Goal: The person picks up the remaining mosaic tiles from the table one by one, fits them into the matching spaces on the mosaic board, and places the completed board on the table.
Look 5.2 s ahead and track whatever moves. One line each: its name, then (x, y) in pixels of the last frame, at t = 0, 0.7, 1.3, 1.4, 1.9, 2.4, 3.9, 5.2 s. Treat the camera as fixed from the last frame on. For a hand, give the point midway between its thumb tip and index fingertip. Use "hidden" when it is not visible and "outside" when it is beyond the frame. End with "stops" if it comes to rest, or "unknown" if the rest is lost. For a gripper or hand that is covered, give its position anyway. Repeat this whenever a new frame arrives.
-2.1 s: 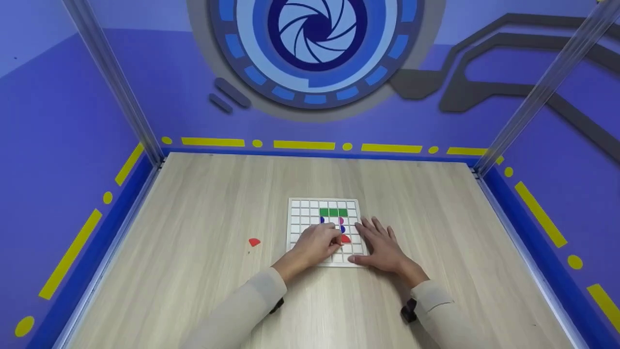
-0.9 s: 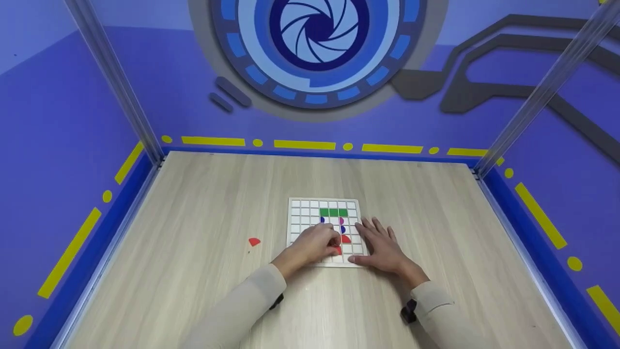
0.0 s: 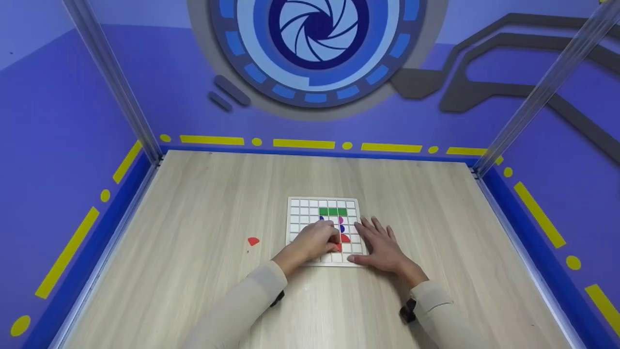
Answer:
red quarter-circle tile: (253, 240) (253, 240) (253, 240) (253, 240) (253, 241) (254, 242) (253, 239) (287, 234)
left hand: (341, 250) (341, 249) (332, 245) (325, 242) (283, 231) (257, 237) (259, 242) (292, 232)

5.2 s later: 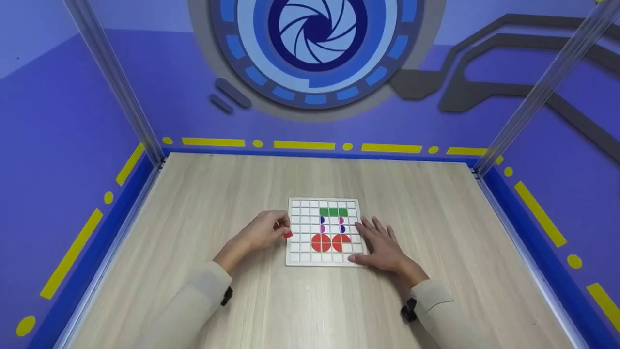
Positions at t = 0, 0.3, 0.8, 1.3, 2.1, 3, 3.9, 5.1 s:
red quarter-circle tile: (288, 235) (300, 233) (317, 235) (328, 238) (341, 241) (342, 244) stops
left hand: (293, 232) (305, 231) (322, 237) (333, 239) (345, 240) (345, 242) (347, 244) (346, 248)

